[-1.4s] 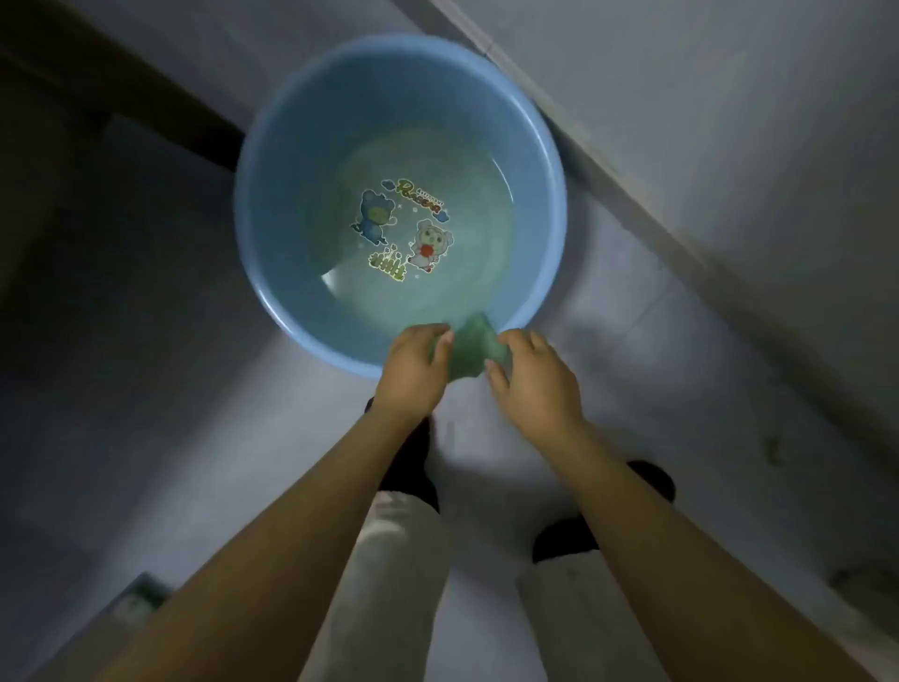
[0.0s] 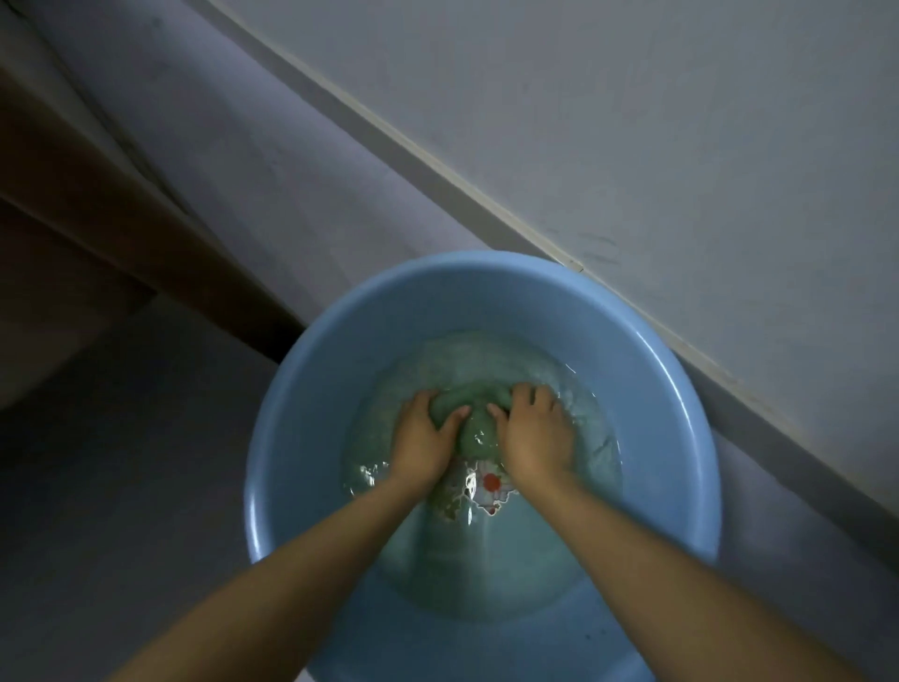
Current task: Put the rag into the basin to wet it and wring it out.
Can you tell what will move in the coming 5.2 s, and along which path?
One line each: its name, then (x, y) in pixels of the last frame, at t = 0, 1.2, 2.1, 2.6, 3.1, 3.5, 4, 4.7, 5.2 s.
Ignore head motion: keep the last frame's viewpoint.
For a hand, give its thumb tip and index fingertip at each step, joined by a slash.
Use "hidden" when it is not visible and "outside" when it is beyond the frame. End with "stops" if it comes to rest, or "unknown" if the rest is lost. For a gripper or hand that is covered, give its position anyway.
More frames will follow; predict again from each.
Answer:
green and pink rag: (478, 415) (481, 426) (527, 397) (490, 400) (515, 413) (500, 392) (524, 402) (515, 412) (509, 404)
left hand: (465, 407)/(445, 393) (445, 385)/(451, 406) (506, 400)/(511, 382) (461, 338)/(487, 349) (491, 386)/(507, 382) (500, 356)/(474, 390) (508, 390)/(514, 341) (510, 380)/(490, 408) (499, 363)/(492, 419)
right hand: (485, 440)/(514, 423) (510, 382)/(522, 400) (532, 339)/(527, 342) (477, 384)/(494, 379) (501, 409)/(508, 431) (493, 399)/(515, 400) (508, 382)/(532, 414) (507, 421)/(547, 430) (517, 399)/(537, 395)

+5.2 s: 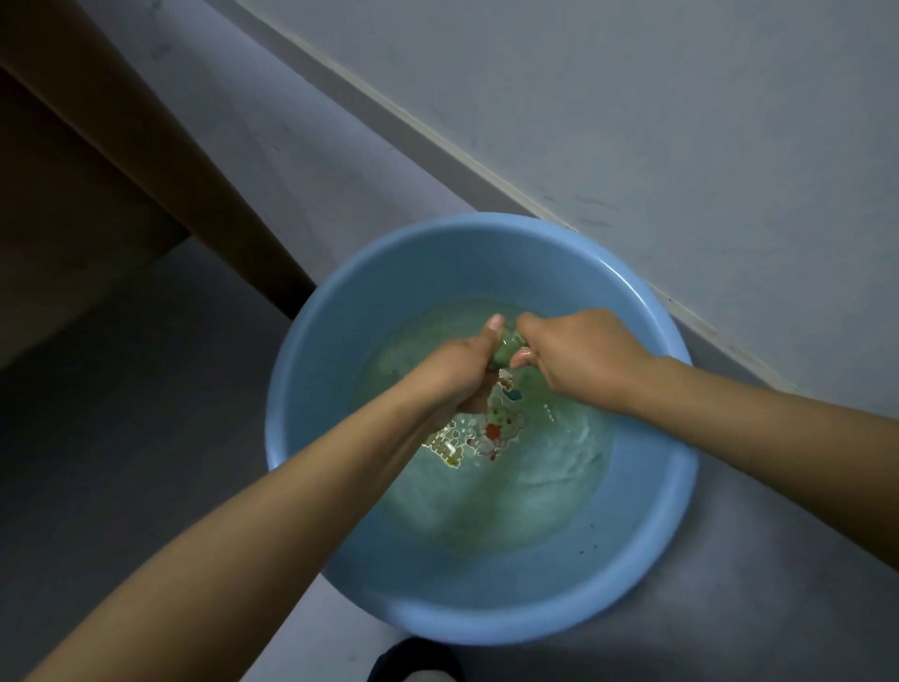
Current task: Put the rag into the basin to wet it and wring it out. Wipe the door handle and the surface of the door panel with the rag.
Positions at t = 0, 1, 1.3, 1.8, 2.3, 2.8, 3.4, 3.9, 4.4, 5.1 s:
green and pink rag: (508, 347) (539, 354) (536, 356) (530, 353) (530, 353) (529, 340) hidden hidden hidden hidden
left hand: (499, 311)/(492, 360) (533, 329)/(516, 372) (525, 322)/(507, 380) (516, 317)/(513, 382) (508, 323)/(513, 376) (504, 326)/(525, 347) unknown
right hand: (515, 344)/(534, 338) (518, 367)/(560, 372) (516, 366)/(554, 350) (513, 362)/(542, 334) (526, 369)/(569, 353) (526, 331)/(524, 318) unknown

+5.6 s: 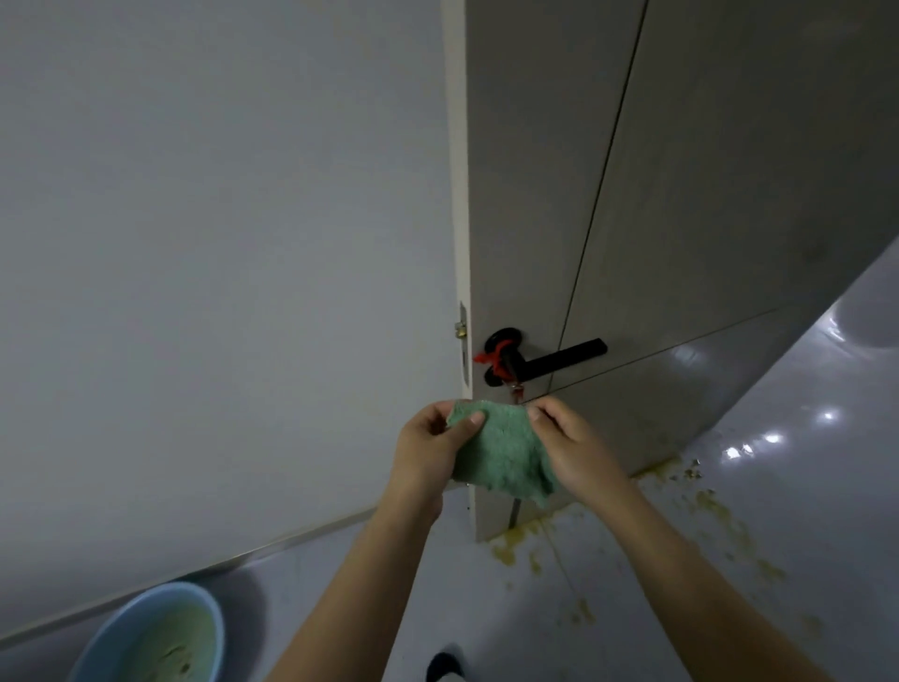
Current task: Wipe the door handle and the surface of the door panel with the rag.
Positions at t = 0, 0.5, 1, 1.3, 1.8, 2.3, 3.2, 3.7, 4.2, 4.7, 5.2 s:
green and pink rag: (501, 449) (531, 404) (554, 381) (546, 369) (598, 350) (582, 349) (583, 345) (574, 361) (576, 385) (575, 395) (571, 407)
wooden door with black handles: (646, 225) (646, 225) (646, 225) (646, 225) (598, 235) (599, 234) (612, 225) (619, 226) (620, 230) (621, 234) (640, 246)
left hand: (478, 416)/(475, 411) (508, 373)/(501, 361) (521, 376)/(516, 377) (512, 357)/(503, 361) (473, 316)/(460, 299) (474, 313)/(462, 300) (472, 319)/(472, 308) (474, 320)/(472, 304) (477, 327)/(476, 316) (478, 329)/(476, 316) (495, 344)/(486, 330)
right hand: (526, 408)/(521, 421) (539, 379)/(545, 383) (555, 363)/(562, 363) (542, 336)/(538, 336) (539, 337)/(544, 360) (496, 319)/(513, 356) (508, 339)/(524, 373) (563, 326)/(566, 349) (606, 317)/(583, 348) (627, 336)/(597, 352) (610, 350)/(604, 365)

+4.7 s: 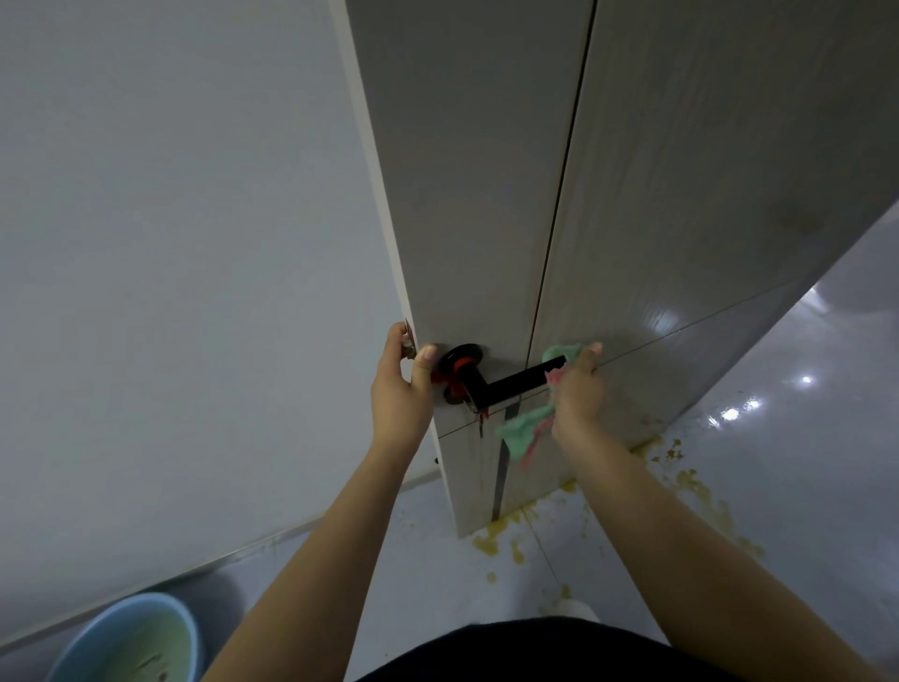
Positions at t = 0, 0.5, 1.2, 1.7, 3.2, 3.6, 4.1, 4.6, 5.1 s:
green and pink rag: (541, 409) (536, 424) (591, 500) (681, 653) outside outside outside outside outside
wooden door with black handles: (590, 225) (611, 241) (670, 291) (782, 378) outside outside outside outside outside
left hand: (424, 344)/(423, 328) (443, 363)/(435, 345) (497, 429)/(477, 407) (639, 575)/(588, 557) outside outside outside outside outside
right hand: (597, 344)/(566, 358) (578, 361)/(573, 374) (654, 420)/(631, 427) (742, 521)/(702, 520) outside outside outside outside outside

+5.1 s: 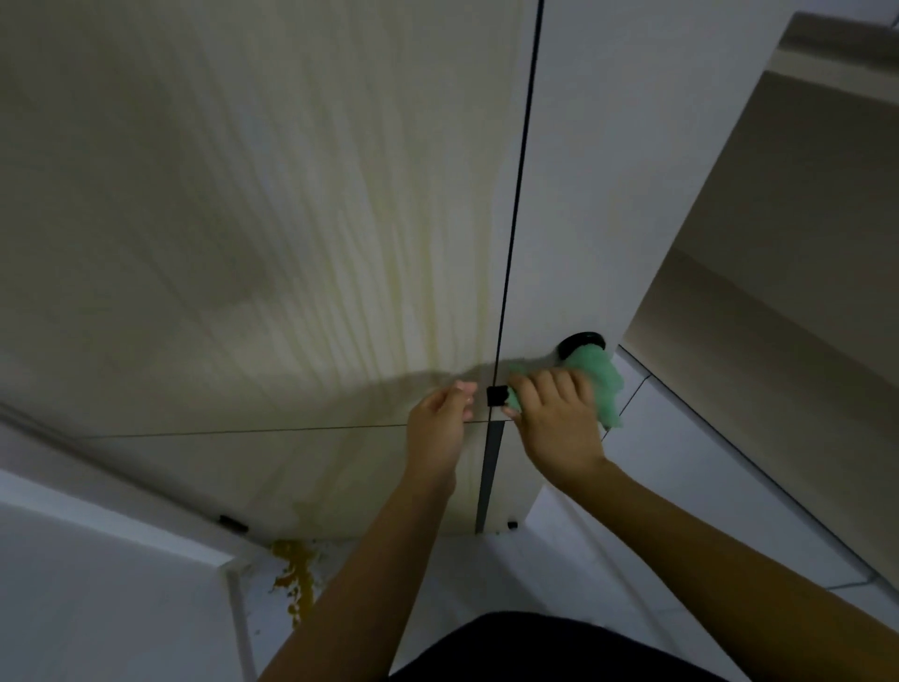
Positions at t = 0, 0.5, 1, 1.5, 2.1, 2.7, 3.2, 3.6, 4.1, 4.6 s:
green and pink rag: (590, 377) (594, 363) (588, 365) (584, 361) (550, 426) (553, 413) (550, 421) (548, 433) (503, 398) (496, 399)
left hand: (466, 382)/(479, 384) (470, 390)/(479, 392) (476, 386)/(491, 385) (482, 381)/(492, 389) (501, 378)/(494, 381) (499, 382)/(492, 385) (492, 378)/(491, 385) (488, 380)/(488, 378) (486, 379)/(474, 375) (494, 376)/(459, 362)
right hand: (517, 405)/(521, 383) (543, 407)/(538, 386) (542, 406)/(526, 371) (563, 395)/(569, 350) (581, 353)/(585, 369) (583, 369)/(577, 382) (584, 368)/(571, 391) (581, 381)/(569, 404) (522, 373)/(491, 377) (541, 373)/(504, 369)

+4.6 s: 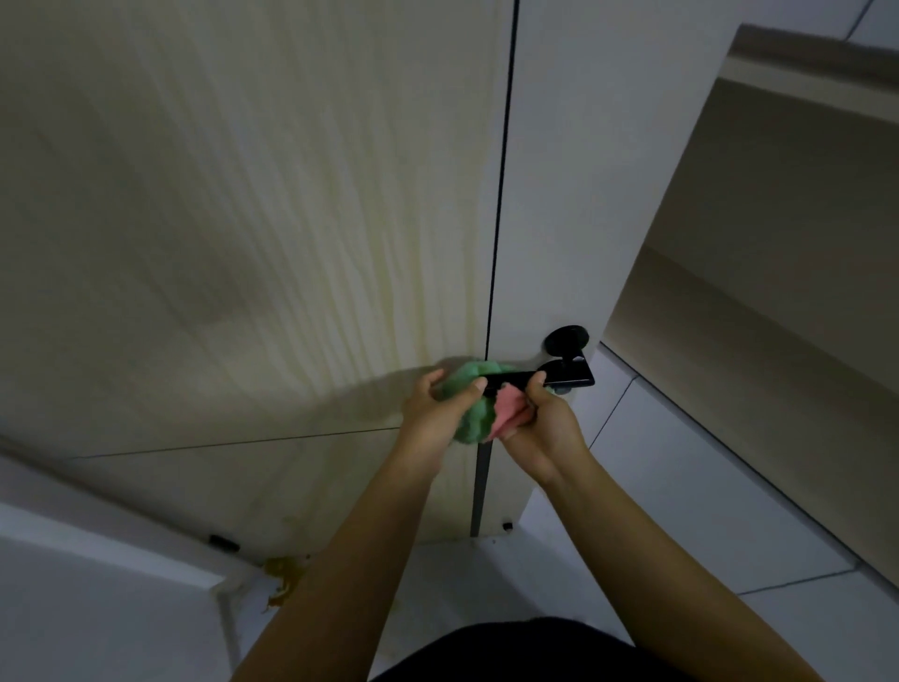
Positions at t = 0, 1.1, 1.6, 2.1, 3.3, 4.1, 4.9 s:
green and pink rag: (486, 401) (496, 387) (491, 395) (556, 380) (731, 442) outside hidden
wooden door with black handles: (351, 267) (349, 266) (361, 263) (352, 266) (418, 321) hidden hidden
left hand: (483, 378)/(448, 366) (465, 384)/(484, 388) (473, 386)/(485, 387) (492, 385)/(493, 390) (548, 513)/(559, 505) unknown
right hand: (530, 373)/(493, 371) (479, 404)/(488, 363) (489, 422)/(479, 377) (545, 396)/(555, 358) (737, 393)/(691, 376) outside unknown

